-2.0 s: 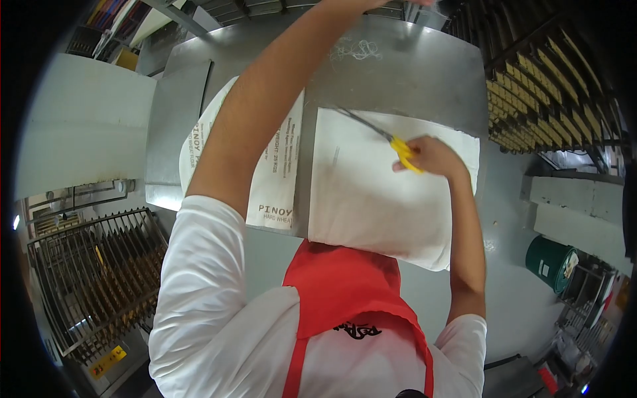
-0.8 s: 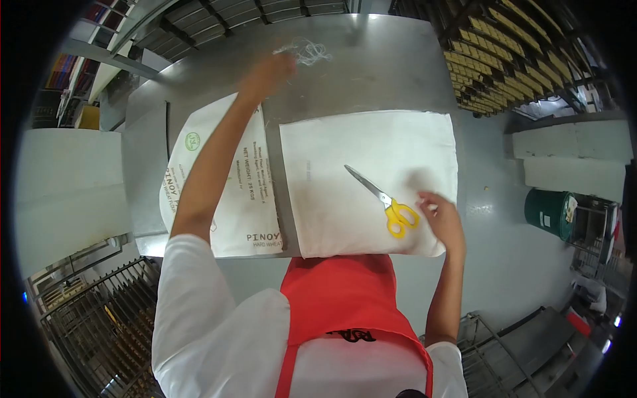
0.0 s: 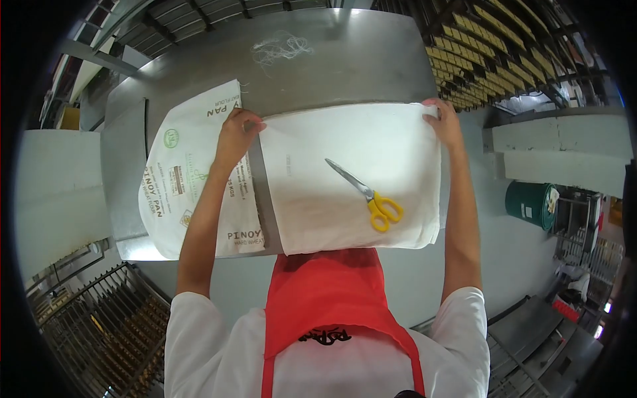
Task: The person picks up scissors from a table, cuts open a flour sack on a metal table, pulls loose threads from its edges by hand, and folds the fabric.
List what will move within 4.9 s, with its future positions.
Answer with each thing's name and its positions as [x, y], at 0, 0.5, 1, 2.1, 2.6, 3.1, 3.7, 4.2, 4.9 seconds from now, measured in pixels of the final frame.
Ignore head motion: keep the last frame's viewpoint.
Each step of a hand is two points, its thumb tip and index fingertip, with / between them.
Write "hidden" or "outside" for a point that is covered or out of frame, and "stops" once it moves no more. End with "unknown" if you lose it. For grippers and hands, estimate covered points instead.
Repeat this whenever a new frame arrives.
left hand: [261, 126]/[258, 122] [262, 127]/[258, 123] [261, 129]/[259, 126] [320, 162]/[320, 146] [255, 111]/[249, 101] [285, 153]/[276, 138] [283, 156]/[273, 140] unknown
right hand: [427, 117]/[429, 105] [431, 118]/[428, 106] [428, 116]/[429, 108] [378, 143]/[375, 129] [385, 144]/[384, 125] [303, 118]/[301, 114] [288, 121]/[292, 115] [287, 115]/[289, 113] [286, 97]/[288, 99]

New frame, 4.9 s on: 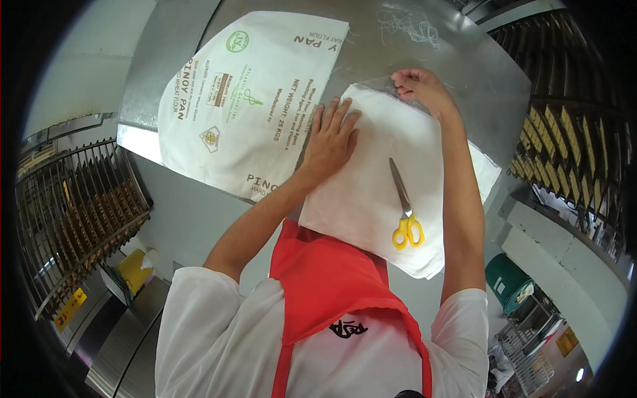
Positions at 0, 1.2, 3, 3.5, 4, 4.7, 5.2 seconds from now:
yellow-handled scissors: [407, 211] [407, 211] hidden [479, 254] [470, 253] [516, 132] [517, 128]
loose white thread: [376, 80] [399, 77] hidden [518, 82] [440, 11] hidden hidden
left hand: [355, 132]/[357, 113] [382, 102]/[374, 91] unknown
right hand: [394, 78]/[392, 79] [440, 50]/[432, 52] unknown

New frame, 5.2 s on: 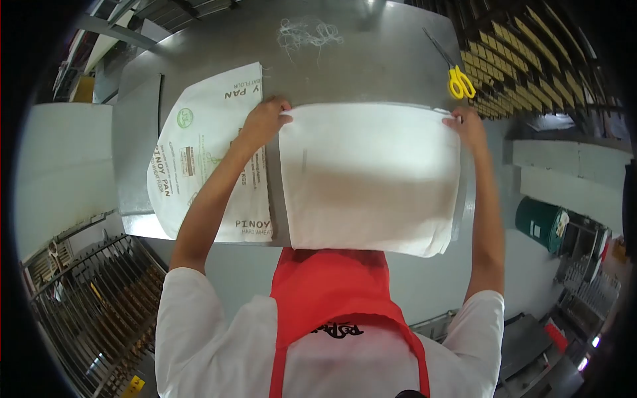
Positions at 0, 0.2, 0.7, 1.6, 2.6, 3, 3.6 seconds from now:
white rectangular flour sack cloth: [370, 175] [369, 176] [394, 194] [495, 356] [377, 151] [375, 185] [373, 184]
left hand: [289, 118]/[286, 108] [288, 116]/[284, 107] [260, 141]/[259, 124] outside [279, 79]/[273, 78] [270, 186]/[270, 172] [289, 216]/[280, 212]
right hand: [446, 120]/[456, 115] [452, 124]/[463, 120] [534, 171]/[532, 164] [610, 256]/[613, 239] [486, 107]/[486, 104] [466, 205]/[468, 199] [449, 221]/[450, 215]

